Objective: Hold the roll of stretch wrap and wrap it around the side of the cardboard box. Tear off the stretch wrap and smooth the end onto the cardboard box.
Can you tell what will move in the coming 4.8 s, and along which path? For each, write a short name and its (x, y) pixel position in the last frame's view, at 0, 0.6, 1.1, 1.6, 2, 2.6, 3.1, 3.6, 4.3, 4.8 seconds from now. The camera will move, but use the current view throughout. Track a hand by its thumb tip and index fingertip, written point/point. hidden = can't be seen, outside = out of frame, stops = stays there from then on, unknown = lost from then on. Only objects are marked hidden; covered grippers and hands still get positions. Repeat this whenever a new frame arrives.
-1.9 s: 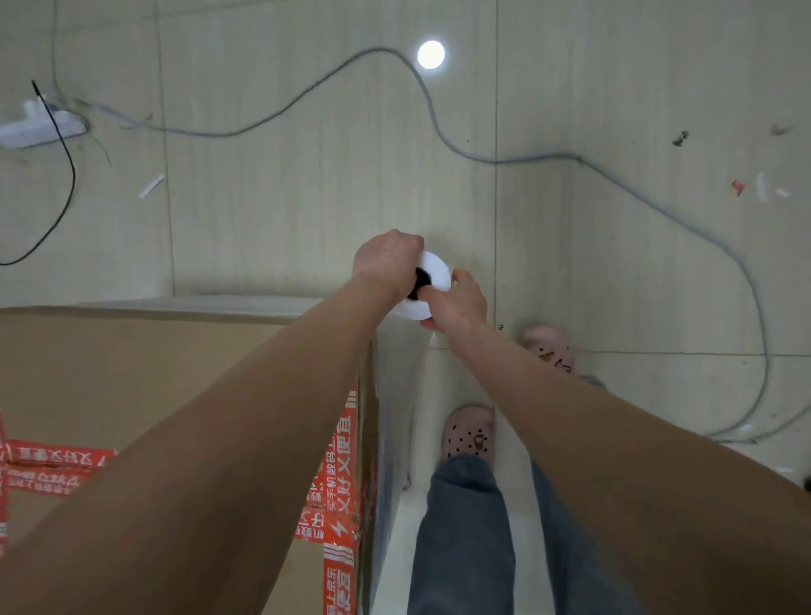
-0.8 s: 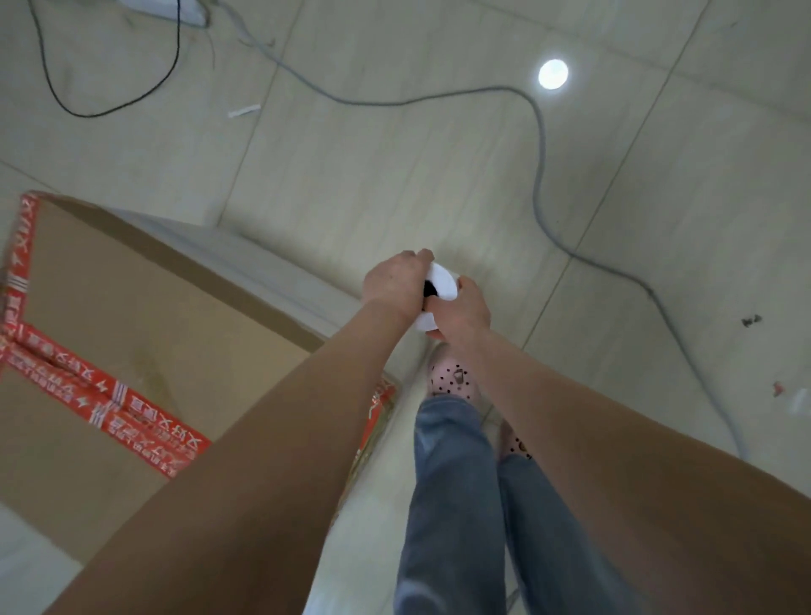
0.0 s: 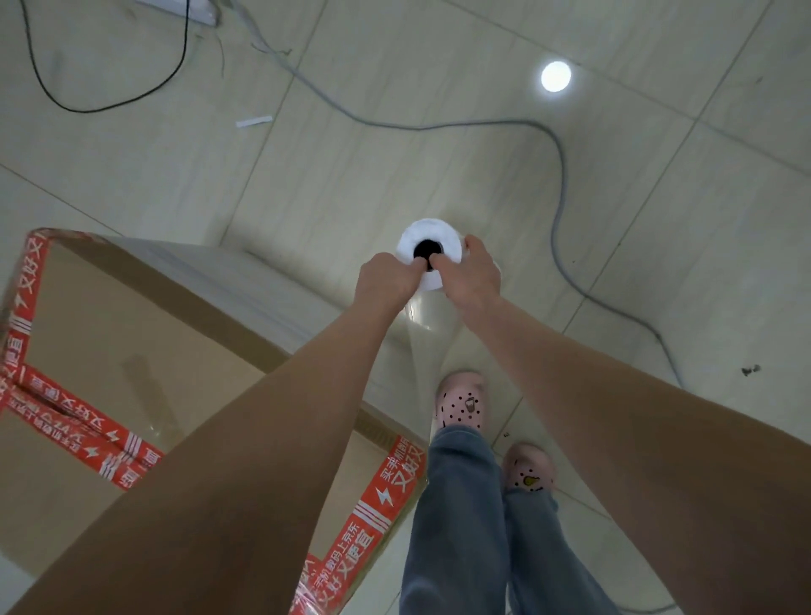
white roll of stretch wrap: (430, 255) (484, 239) (502, 240) (530, 234) (544, 232) (553, 220) (553, 208) stops
clear sheet of stretch wrap: (428, 349) (458, 320) (500, 312) (525, 310) (541, 312) (550, 346) (520, 402) (517, 357) (523, 366) (524, 376)
left hand: (424, 257)/(414, 278) (485, 222)/(475, 221) (523, 217)/(510, 199) (565, 211)/(535, 210) (586, 211)/(560, 202) (578, 284)/(536, 242) (546, 322)/(524, 283) (544, 285)/(525, 260) (545, 285)/(531, 267) (553, 288)/(532, 287)
right hand: (435, 251)/(458, 239) (514, 216)/(511, 197) (547, 222)/(541, 206) (576, 217)/(590, 198) (606, 208)/(600, 184) (619, 220)/(637, 168) (577, 324)/(583, 278) (557, 280)/(552, 247) (558, 283)/(545, 262) (563, 279)/(551, 273)

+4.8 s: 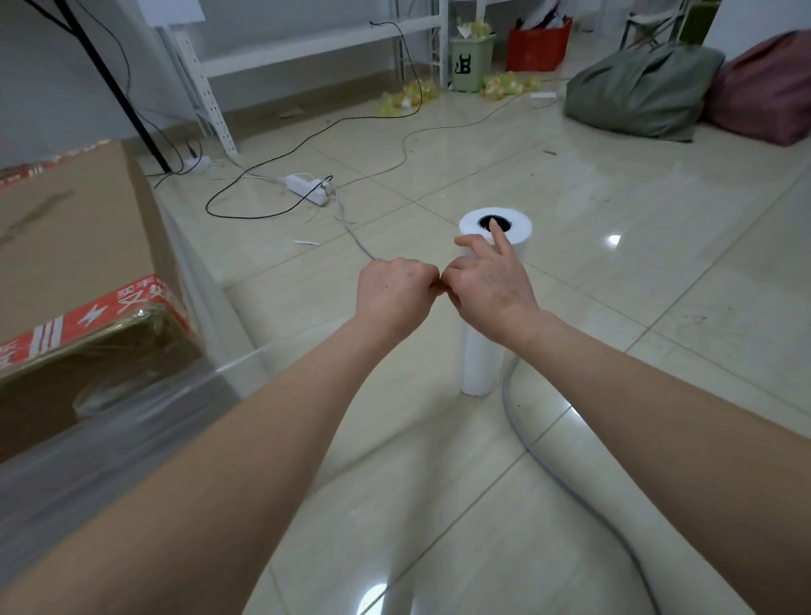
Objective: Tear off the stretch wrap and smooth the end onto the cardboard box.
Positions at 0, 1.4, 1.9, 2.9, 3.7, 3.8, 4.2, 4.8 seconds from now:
clear sheet of stretch wrap: (380, 374) (380, 372) (374, 367) (378, 381) (364, 376) (364, 377) (361, 380) (376, 389)
left hand: (437, 269)/(423, 284) (433, 270)/(438, 276) (424, 275)/(431, 281) (443, 297)/(436, 303) (407, 297)/(411, 305) (410, 300)/(415, 309) (440, 337)/(427, 308) (418, 317)/(418, 325)
right hand: (454, 279)/(448, 283) (460, 274)/(465, 287) (467, 292)/(475, 288) (467, 304)/(468, 304) (464, 306)/(458, 295) (468, 316)/(456, 294) (453, 318)/(450, 308) (478, 343)/(473, 341)

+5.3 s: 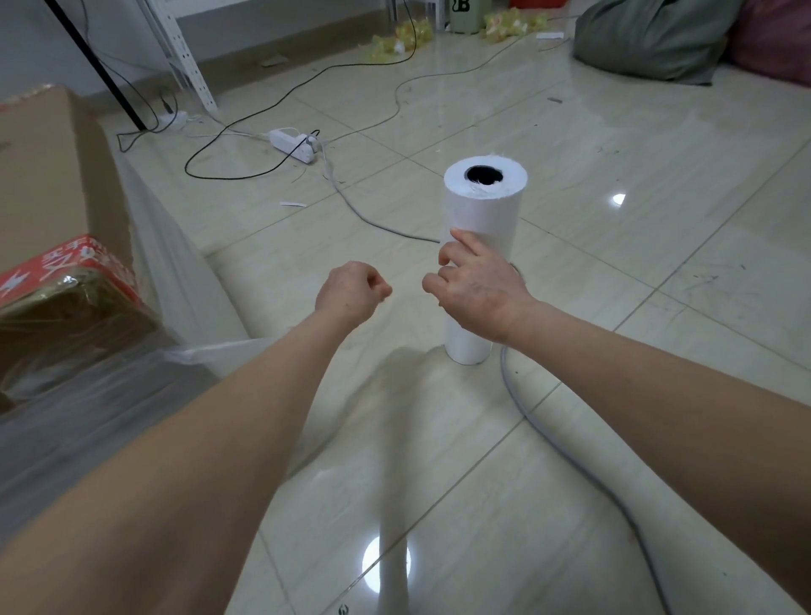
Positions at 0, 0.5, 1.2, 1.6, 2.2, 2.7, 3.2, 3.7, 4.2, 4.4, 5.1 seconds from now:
clear sheet of stretch wrap: (348, 355) (338, 357) (296, 354) (329, 370) (312, 363) (301, 368) (301, 367) (283, 374) (266, 373) stops
left hand: (381, 286)/(381, 294) (394, 300)/(395, 307) (387, 296)/(387, 300) (365, 299)/(365, 308) (433, 338)/(427, 322) (405, 330)/(404, 336) (406, 330)/(403, 339) (356, 333)/(356, 339) (372, 370)/(377, 364) (383, 380)/(389, 384) (384, 378)/(380, 325)
right hand: (466, 297)/(454, 289) (438, 293)/(426, 290) (443, 304)/(428, 306) (453, 308)/(435, 302) (446, 323)/(437, 312) (434, 328)/(427, 325) (436, 330)/(428, 331) (464, 344)/(461, 353) (431, 336)/(417, 330) (420, 341)/(403, 330) (412, 347)/(407, 348)

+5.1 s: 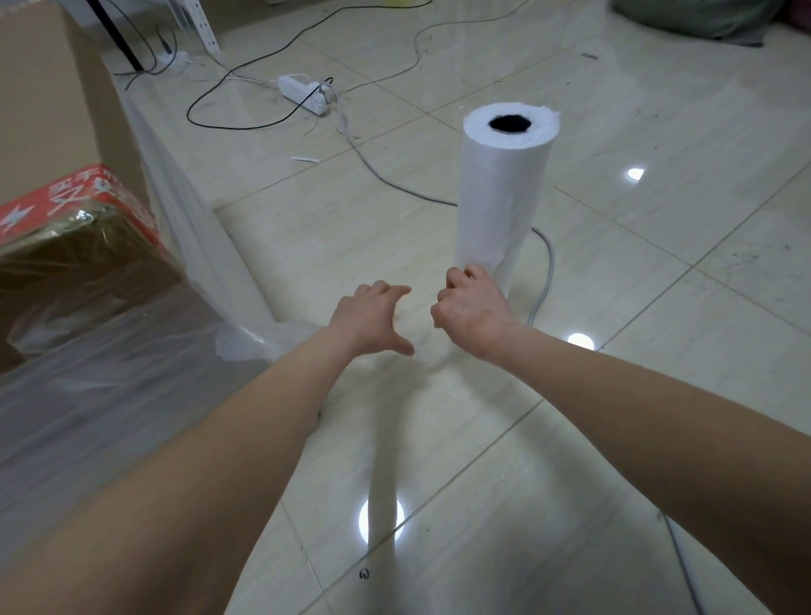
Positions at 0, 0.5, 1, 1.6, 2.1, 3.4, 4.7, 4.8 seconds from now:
white roll of stretch wrap: (497, 213) (497, 213) (497, 213) (497, 213) (497, 213) (497, 213) (481, 231) (483, 229)
clear sheet of stretch wrap: (285, 342) (308, 340) (284, 345) (313, 345) (316, 345) (293, 339) (351, 376) (351, 376)
left hand: (411, 347)/(406, 291) (417, 319)/(411, 323) (410, 356)/(409, 353) (443, 352)/(429, 325) (432, 340)/(424, 319) (416, 343)/(405, 317) (449, 276)/(441, 234) (455, 271)/(463, 234)
right hand: (442, 316)/(435, 317) (456, 321)/(451, 328) (477, 345)/(465, 335) (447, 327)/(445, 326) (450, 326)/(444, 325) (433, 329)/(433, 329) (487, 289)/(523, 234) (482, 269)/(511, 220)

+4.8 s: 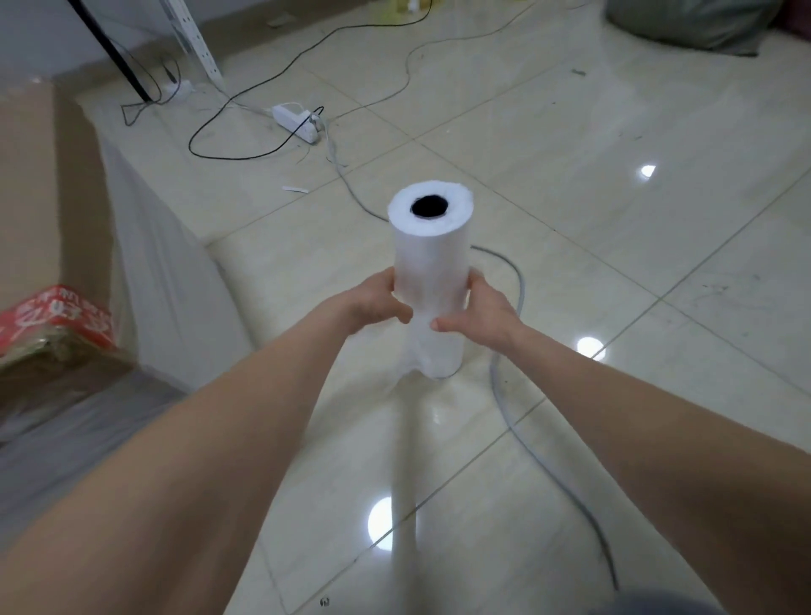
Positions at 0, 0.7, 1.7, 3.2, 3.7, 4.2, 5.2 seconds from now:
white roll of stretch wrap: (432, 281) (395, 228) (333, 146) (337, 160) stops
clear sheet of stretch wrap: (317, 418) (317, 418) (317, 418) (285, 381) (256, 353) (259, 340) (263, 315)
left hand: (404, 323)/(417, 284) (391, 233)/(388, 213) (343, 164)/(316, 153) (281, 308)/(277, 315) (237, 300)/(231, 310) (224, 321)/(202, 330) (262, 227)/(231, 198)
right hand: (429, 321)/(462, 270) (386, 260)/(409, 222) (328, 187)/(347, 165) (294, 315)/(295, 313) (263, 267)/(271, 271) (256, 253)/(262, 265) (256, 230)/(263, 238)

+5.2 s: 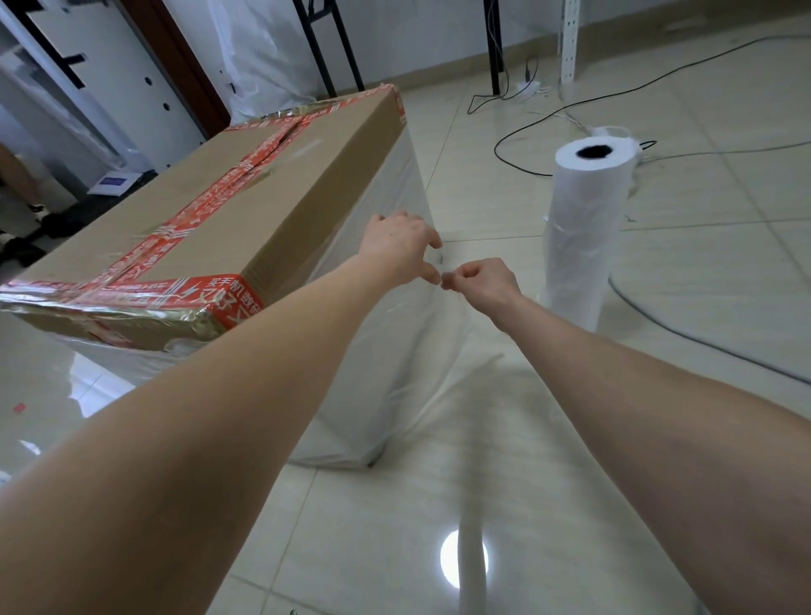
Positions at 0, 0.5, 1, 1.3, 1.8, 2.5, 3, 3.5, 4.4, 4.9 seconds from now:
clear sheet of stretch wrap: (395, 355) (405, 342) (409, 337) (410, 339) (410, 343) (392, 327) (374, 314) (375, 326) (392, 319) (370, 323)
left hand: (443, 277)/(440, 236) (440, 250)/(430, 252) (432, 238)/(429, 240) (432, 251)/(442, 224) (443, 279)/(445, 253) (414, 225)/(406, 227) (385, 211)/(382, 215) (364, 209)/(373, 221) (346, 232)/(358, 232) (356, 205)/(363, 209)
right hand: (442, 275)/(442, 286) (445, 275)/(446, 286) (446, 270)/(448, 286) (447, 270)/(449, 288) (446, 274)/(446, 288) (442, 293)/(444, 295) (445, 297)/(448, 301) (466, 300)/(464, 302) (474, 302)/(468, 303) (443, 304)/(442, 306)

